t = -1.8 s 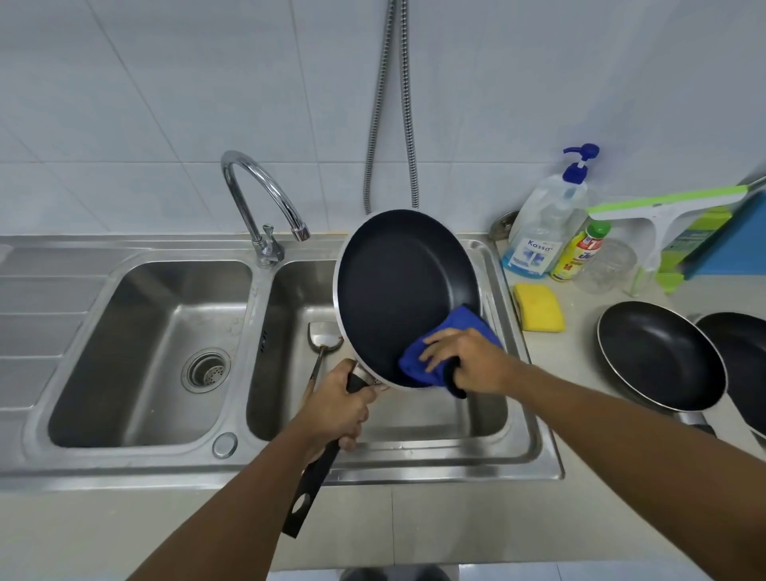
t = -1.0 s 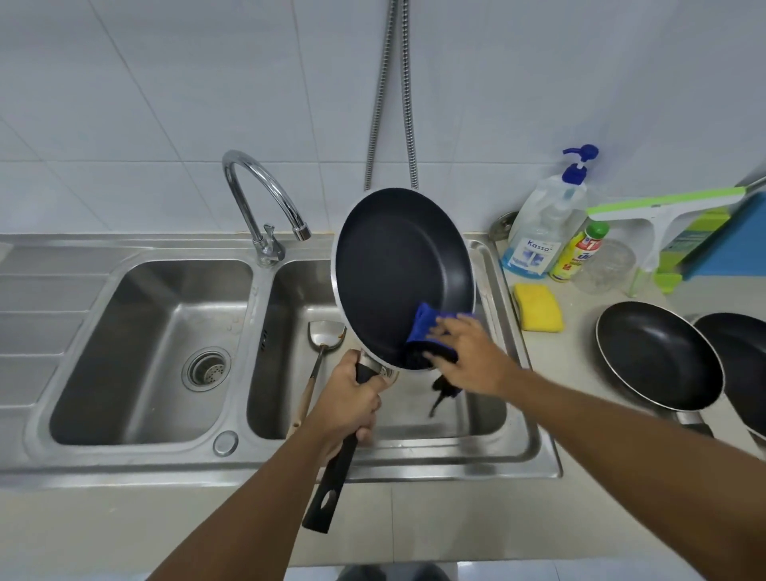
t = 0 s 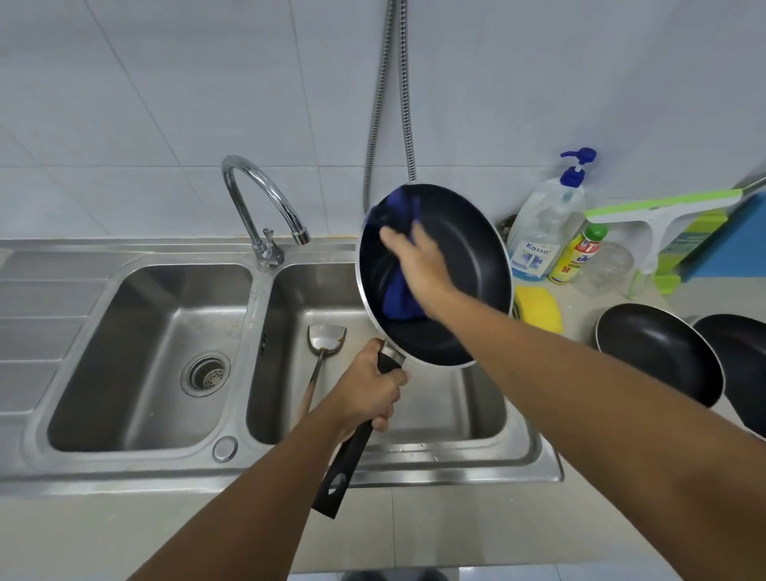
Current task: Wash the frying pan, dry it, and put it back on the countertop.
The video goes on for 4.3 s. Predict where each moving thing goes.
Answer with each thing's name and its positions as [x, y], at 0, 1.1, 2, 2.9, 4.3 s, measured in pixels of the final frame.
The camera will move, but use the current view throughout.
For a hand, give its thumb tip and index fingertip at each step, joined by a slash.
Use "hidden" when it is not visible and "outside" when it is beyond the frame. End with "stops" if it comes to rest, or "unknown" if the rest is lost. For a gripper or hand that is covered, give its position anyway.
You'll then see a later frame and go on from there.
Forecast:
black frying pan: [437, 274] [401, 270] [426, 302] [415, 297] [675, 354]
blue cloth: [396, 254] [454, 301] [389, 295] [529, 358] [531, 389]
left hand: [402, 374]/[398, 364] [368, 370]/[366, 358] [386, 398]/[388, 379] [405, 393]/[403, 387] [719, 491]/[702, 492]
right hand: [379, 232]/[393, 219] [450, 343]/[429, 319] [367, 279]/[382, 253] [553, 385]/[543, 351] outside

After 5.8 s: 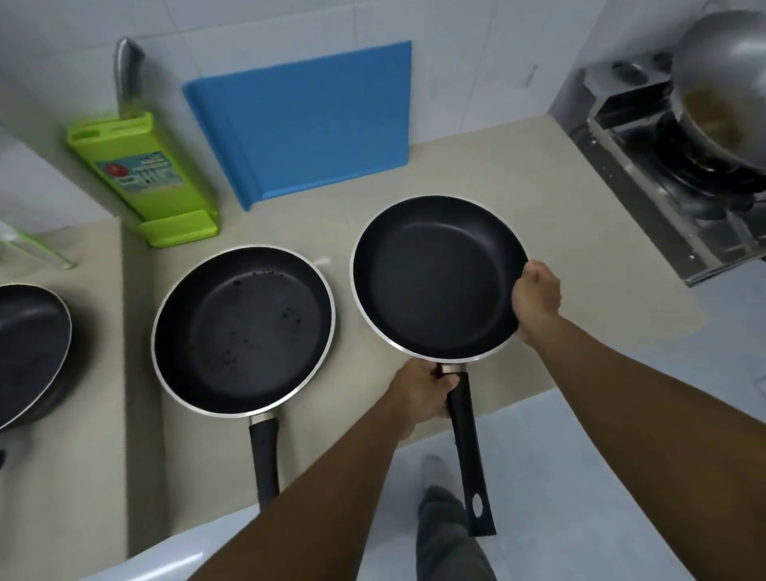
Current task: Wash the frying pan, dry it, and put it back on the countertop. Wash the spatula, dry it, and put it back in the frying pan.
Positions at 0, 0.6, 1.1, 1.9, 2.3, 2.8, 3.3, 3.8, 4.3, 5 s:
black frying pan: [440, 278] [432, 278] [424, 279] [457, 244] [457, 244] [457, 244] hidden hidden hidden hidden
left hand: [451, 380]/[453, 381] [475, 363]/[477, 365] [468, 361]/[471, 363] [233, 348]/[218, 320] outside outside outside outside outside outside
right hand: [532, 275]/[514, 278] [529, 267]/[524, 270] [515, 266]/[519, 268] [316, 291]/[292, 254] outside outside outside outside outside outside

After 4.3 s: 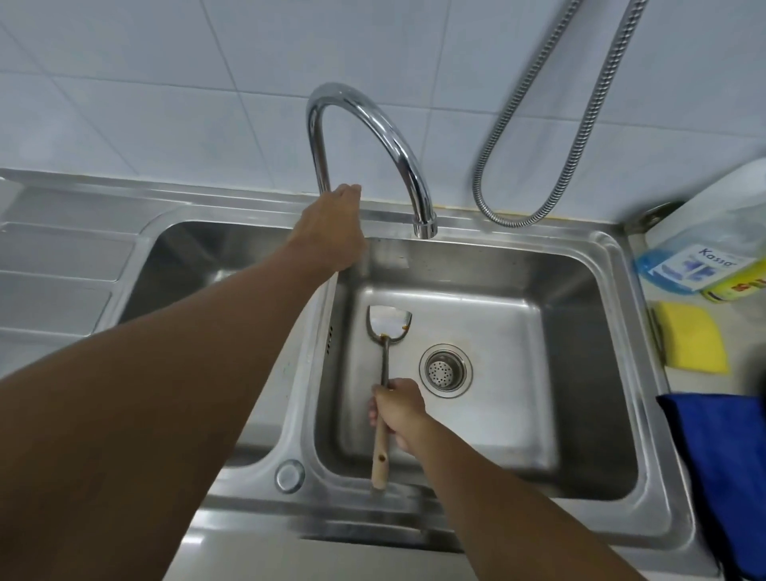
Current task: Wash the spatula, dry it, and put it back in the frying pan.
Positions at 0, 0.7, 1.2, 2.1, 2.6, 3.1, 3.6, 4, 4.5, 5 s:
metal spatula with wooden handle: [384, 393] [422, 361] [445, 379] [450, 401] [454, 399] [443, 394] [458, 379] [468, 373] [447, 339] [450, 341]
yellow sponge: [691, 337] [691, 337] [691, 337] [691, 337] [691, 337] [691, 337] [681, 321] [534, 307] [567, 266] [537, 255]
left hand: [350, 220]/[354, 189] [346, 276]/[339, 221] [361, 285]/[328, 229] [357, 275]/[335, 212] [359, 270]/[347, 201] [442, 361]/[446, 382] [487, 358]/[503, 374] [503, 342]/[518, 363] [478, 302]/[494, 329] [474, 325]/[489, 346]
right hand: [378, 391]/[373, 398] [427, 365]/[413, 374] [451, 387]/[437, 395] [462, 410]/[451, 423] [459, 398]/[447, 411] [451, 381]/[438, 404] [638, 336]/[666, 316] [523, 326]/[507, 294] [555, 273]/[553, 258] [521, 275]/[520, 270]

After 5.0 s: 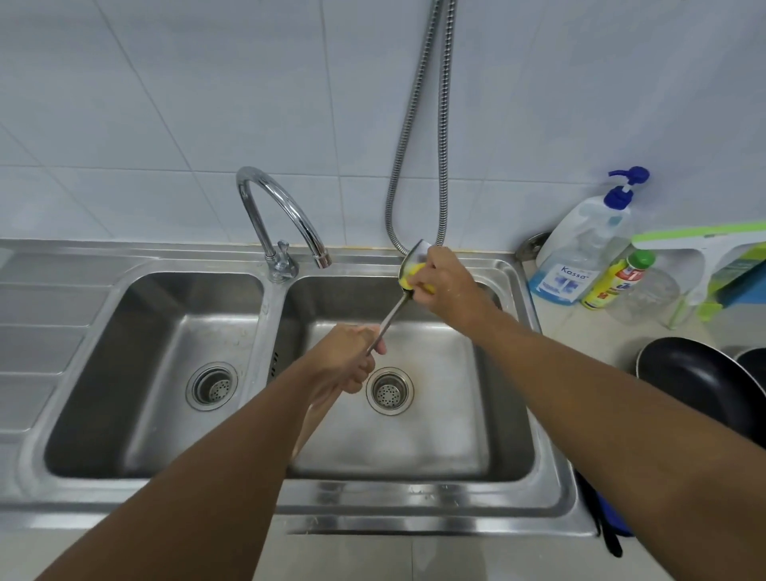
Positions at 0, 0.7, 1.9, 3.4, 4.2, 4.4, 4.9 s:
metal spatula with wooden handle: [365, 352] [365, 350] [371, 348] [351, 390] [307, 383] [304, 381] [316, 365]
yellow sponge: [414, 277] [481, 234] [420, 272] [584, 349] stops
left hand: [371, 334]/[381, 348] [381, 337]/[379, 355] [387, 322]/[400, 328] [357, 356]/[369, 361] [304, 375]/[319, 385] [302, 372]/[317, 382] [316, 357]/[327, 366]
right hand: [414, 294]/[413, 290] [476, 246]/[473, 234] [433, 284]/[419, 274] [421, 309]/[408, 306] [282, 282]/[269, 270] [288, 283]/[274, 267] [358, 333]/[339, 316]

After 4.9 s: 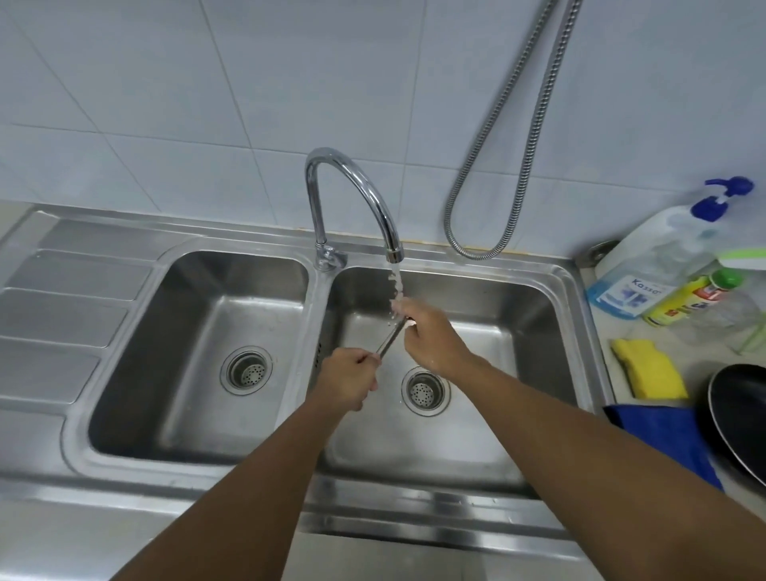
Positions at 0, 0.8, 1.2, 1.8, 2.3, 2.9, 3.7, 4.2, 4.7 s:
metal spatula with wooden handle: [371, 362] [361, 375] [356, 376] [363, 357] [381, 334] [365, 372] [350, 401] [367, 412] [418, 384]
left hand: [372, 353]/[381, 364] [373, 352]/[383, 359] [365, 362]/[375, 369] [372, 348]/[369, 352] [371, 331]/[372, 352] [359, 378]/[355, 399] [368, 399]/[361, 409] [383, 410]/[383, 413] [375, 379]/[371, 385]
right hand: [414, 331]/[393, 311] [391, 289]/[398, 293] [395, 311]/[391, 306] [387, 315]/[380, 312] [397, 304]/[401, 295] [412, 316]/[426, 312] [393, 332]/[389, 323] [408, 304]/[404, 311] [408, 328]/[400, 327]

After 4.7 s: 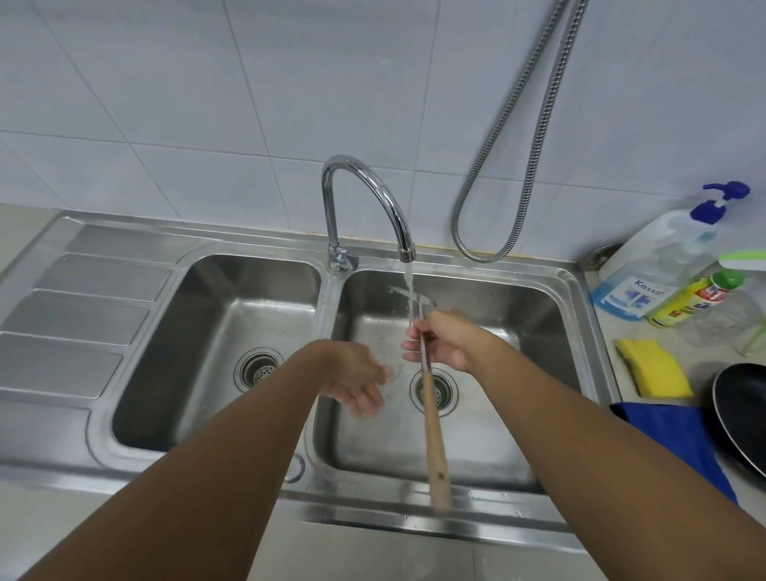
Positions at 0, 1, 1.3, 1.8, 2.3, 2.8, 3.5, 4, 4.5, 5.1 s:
blue cloth: [679, 441] [679, 441] [679, 441] [721, 480] [664, 408] [580, 350] [591, 321] [598, 317] [623, 321] [619, 305]
metal spatula with wooden handle: [427, 381] [444, 390] [459, 387] [498, 398] [514, 406] [528, 406] [510, 393] [505, 384] [505, 372] [501, 373]
left hand: [386, 375]/[381, 381] [440, 349]/[436, 392] [464, 389]/[468, 403] [490, 402]/[505, 417] [511, 408]/[522, 422] [533, 397]/[541, 420] [511, 385]/[519, 406] [503, 377]/[513, 397] [503, 366]/[513, 388] [516, 366]/[506, 384]
right hand: [417, 327]/[409, 326] [445, 337]/[454, 328] [480, 349]/[490, 345] [614, 425]/[642, 412] [642, 424]/[652, 380] [568, 384]/[554, 334] [569, 341]/[556, 310] [590, 339]/[560, 296] [606, 338]/[578, 294] [607, 328]/[592, 282]

